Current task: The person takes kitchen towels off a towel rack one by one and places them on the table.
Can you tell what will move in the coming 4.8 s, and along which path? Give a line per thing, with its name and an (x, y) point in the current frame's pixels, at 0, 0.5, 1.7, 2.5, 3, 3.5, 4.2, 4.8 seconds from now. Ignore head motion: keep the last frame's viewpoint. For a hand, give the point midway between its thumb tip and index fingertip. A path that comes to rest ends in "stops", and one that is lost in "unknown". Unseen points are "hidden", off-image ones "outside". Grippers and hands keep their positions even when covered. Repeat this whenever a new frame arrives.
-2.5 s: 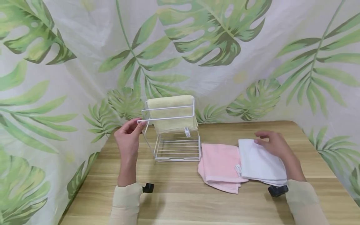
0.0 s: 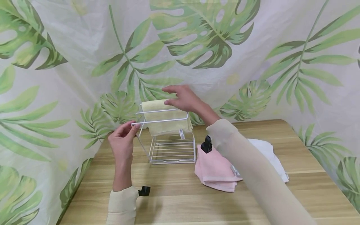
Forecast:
pale yellow towel: (167, 116) (167, 116) (165, 105) (165, 91) (171, 81) (191, 77) (230, 91) (256, 119)
right hand: (157, 97) (158, 104) (158, 88) (160, 71) (167, 57) (189, 53) (225, 67) (251, 97)

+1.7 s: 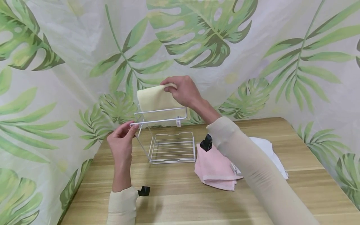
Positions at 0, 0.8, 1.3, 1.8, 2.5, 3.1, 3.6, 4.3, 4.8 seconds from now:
pale yellow towel: (164, 105) (163, 91) (169, 81) (189, 76) (229, 90) (255, 118) (276, 138) (310, 163) (319, 173)
right hand: (156, 88) (157, 71) (164, 57) (186, 52) (223, 66) (250, 96) (273, 119) (303, 140) (317, 150)

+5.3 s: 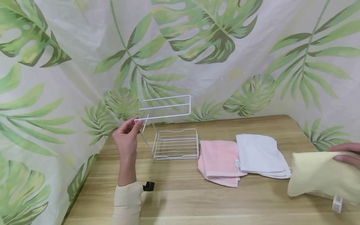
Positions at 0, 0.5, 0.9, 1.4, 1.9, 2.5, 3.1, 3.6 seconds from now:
pale yellow towel: (319, 167) (314, 164) (309, 160) (305, 157) (300, 157) (297, 158) (297, 157) (301, 158)

